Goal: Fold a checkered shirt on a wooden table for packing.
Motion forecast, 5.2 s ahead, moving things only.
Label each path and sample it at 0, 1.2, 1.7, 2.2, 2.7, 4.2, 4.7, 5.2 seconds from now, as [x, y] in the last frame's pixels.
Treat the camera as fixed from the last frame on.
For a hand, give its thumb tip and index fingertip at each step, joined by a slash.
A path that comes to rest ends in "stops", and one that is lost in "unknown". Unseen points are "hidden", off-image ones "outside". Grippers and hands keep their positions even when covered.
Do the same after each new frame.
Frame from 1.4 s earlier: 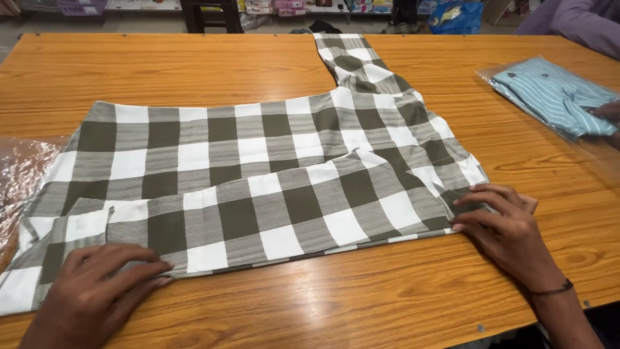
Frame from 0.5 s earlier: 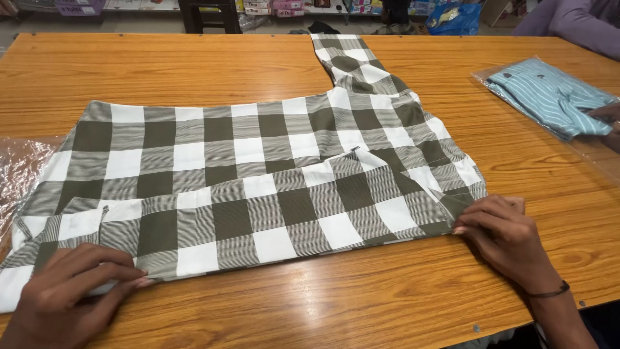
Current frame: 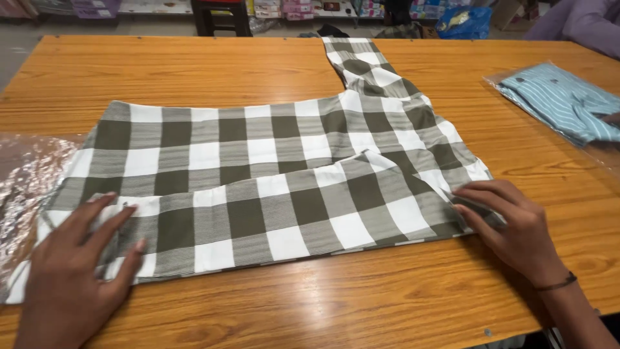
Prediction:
olive and white checkered shirt: [273, 184] [277, 187] [286, 179] stops
left hand: [136, 247]/[125, 213] [142, 262]/[96, 206] [290, 262]/[293, 222] [320, 276]/[340, 254] [311, 284]/[325, 263] [299, 288]/[300, 278] [294, 276]/[298, 271] [297, 272]/[311, 220]
right hand: [458, 208]/[458, 195] [382, 209]/[370, 167] [384, 217]/[372, 166] [376, 251]/[350, 201] [379, 261]/[355, 210] [388, 270]/[384, 261] [400, 249]/[434, 250] [427, 223]/[458, 222]

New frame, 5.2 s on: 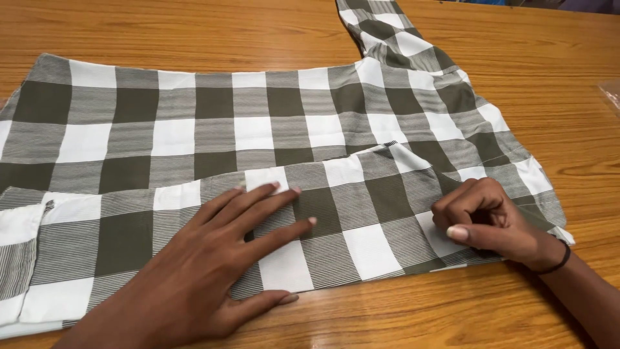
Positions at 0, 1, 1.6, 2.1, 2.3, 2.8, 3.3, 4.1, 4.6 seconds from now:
olive and white checkered shirt: [276, 174] [275, 173] [284, 157] [297, 155] [293, 156] [276, 172] [276, 186] [289, 189] [267, 196]
left hand: [288, 300]/[307, 232] [291, 293]/[304, 222] [226, 222]/[230, 157] [163, 178]/[155, 128] [160, 166]/[148, 131] [144, 156]/[120, 145] [152, 163]/[120, 123] [147, 150]/[117, 112] [133, 152]/[98, 138]
right hand: [453, 237]/[491, 236] [400, 219]/[388, 157] [419, 196]/[406, 141] [419, 194]/[408, 142] [422, 192]/[414, 139] [442, 172]/[437, 140] [456, 165]/[458, 130] [463, 164]/[472, 133] [469, 162]/[469, 135]

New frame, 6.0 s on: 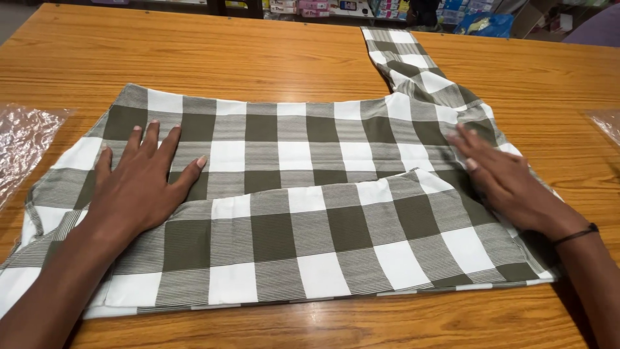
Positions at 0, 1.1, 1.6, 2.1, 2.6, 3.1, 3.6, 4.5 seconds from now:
olive and white checkered shirt: [289, 194] [286, 192] [286, 194] [289, 196] [291, 196] [294, 198] [293, 189] [303, 187]
left hand: [198, 164]/[173, 128] [222, 173]/[214, 166] [245, 182]/[239, 173] [222, 169]/[208, 152] [194, 158]/[166, 130] [181, 148]/[156, 115] [199, 156]/[183, 122] [242, 135]/[222, 103]
right hand: [472, 163]/[459, 134] [470, 157]/[463, 156] [472, 154]/[457, 163] [479, 154]/[488, 144] [449, 183]/[444, 145] [447, 181]/[443, 147] [444, 176]/[442, 139] [380, 142]/[377, 111]

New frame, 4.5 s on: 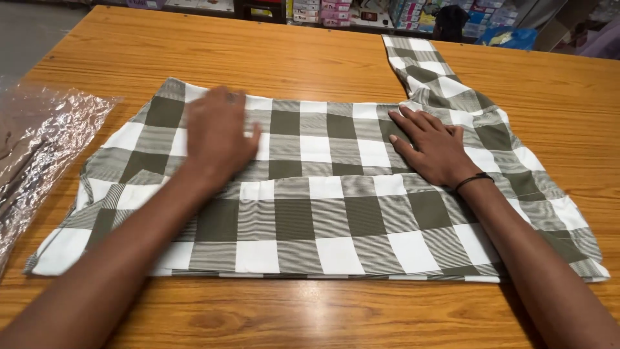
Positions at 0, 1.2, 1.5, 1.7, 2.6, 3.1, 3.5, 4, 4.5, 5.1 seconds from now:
olive and white checkered shirt: [318, 182] [317, 185] [317, 186] [318, 185] [311, 185] [311, 187] [308, 188] stops
left hand: [263, 129]/[246, 99] [221, 111]/[205, 81] [216, 112]/[211, 98] [217, 115]/[211, 97] [213, 117]/[201, 90] [214, 118]/[201, 89] [209, 117]/[194, 87] [206, 121]/[216, 109] [196, 120]/[189, 101] [195, 122]/[185, 102]
right hand: [394, 143]/[392, 113] [394, 143]/[394, 114] [395, 143]/[394, 113] [396, 143]/[396, 114] [447, 133]/[455, 112] [464, 133]/[485, 112] [466, 135]/[492, 103] [407, 162]/[405, 122] [461, 146]/[471, 123] [437, 149]/[441, 117]

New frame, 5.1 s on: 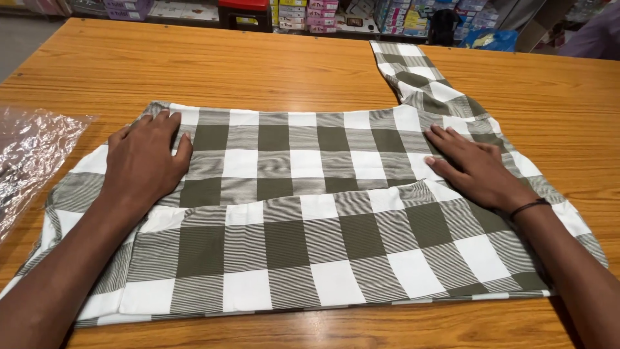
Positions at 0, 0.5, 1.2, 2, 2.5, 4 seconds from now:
left hand: [186, 138]/[175, 118] [182, 137]/[168, 118] [184, 136]/[176, 121] [177, 140]/[166, 120] [173, 138]/[160, 120] [182, 134]/[169, 111]
right hand: [436, 158]/[437, 125] [498, 137]/[520, 124] [499, 150]/[523, 128] [457, 157]/[459, 129] [496, 134]/[517, 109] [497, 145]/[486, 130]

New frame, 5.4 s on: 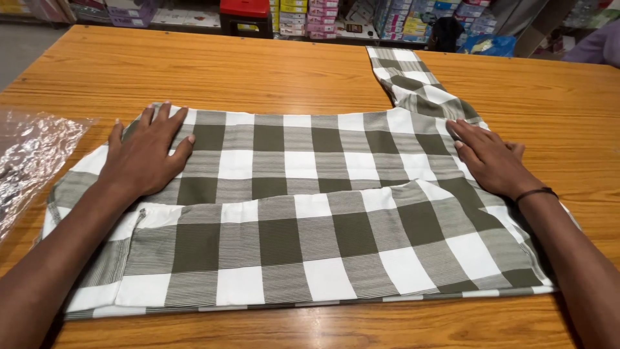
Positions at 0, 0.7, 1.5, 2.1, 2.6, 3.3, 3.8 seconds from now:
olive and white checkered shirt: [298, 204] [306, 194] [312, 222] [324, 222] stops
left hand: [189, 140]/[181, 106] [178, 100]/[174, 95] [98, 237]/[125, 210] [97, 261]/[123, 234] [111, 265]/[127, 238] [111, 268]/[116, 246] [118, 262]/[125, 239]
right hand: [459, 148]/[451, 126] [473, 101]/[487, 83] [582, 184]/[599, 153] [555, 226]/[570, 199] [527, 175]/[548, 162] unknown

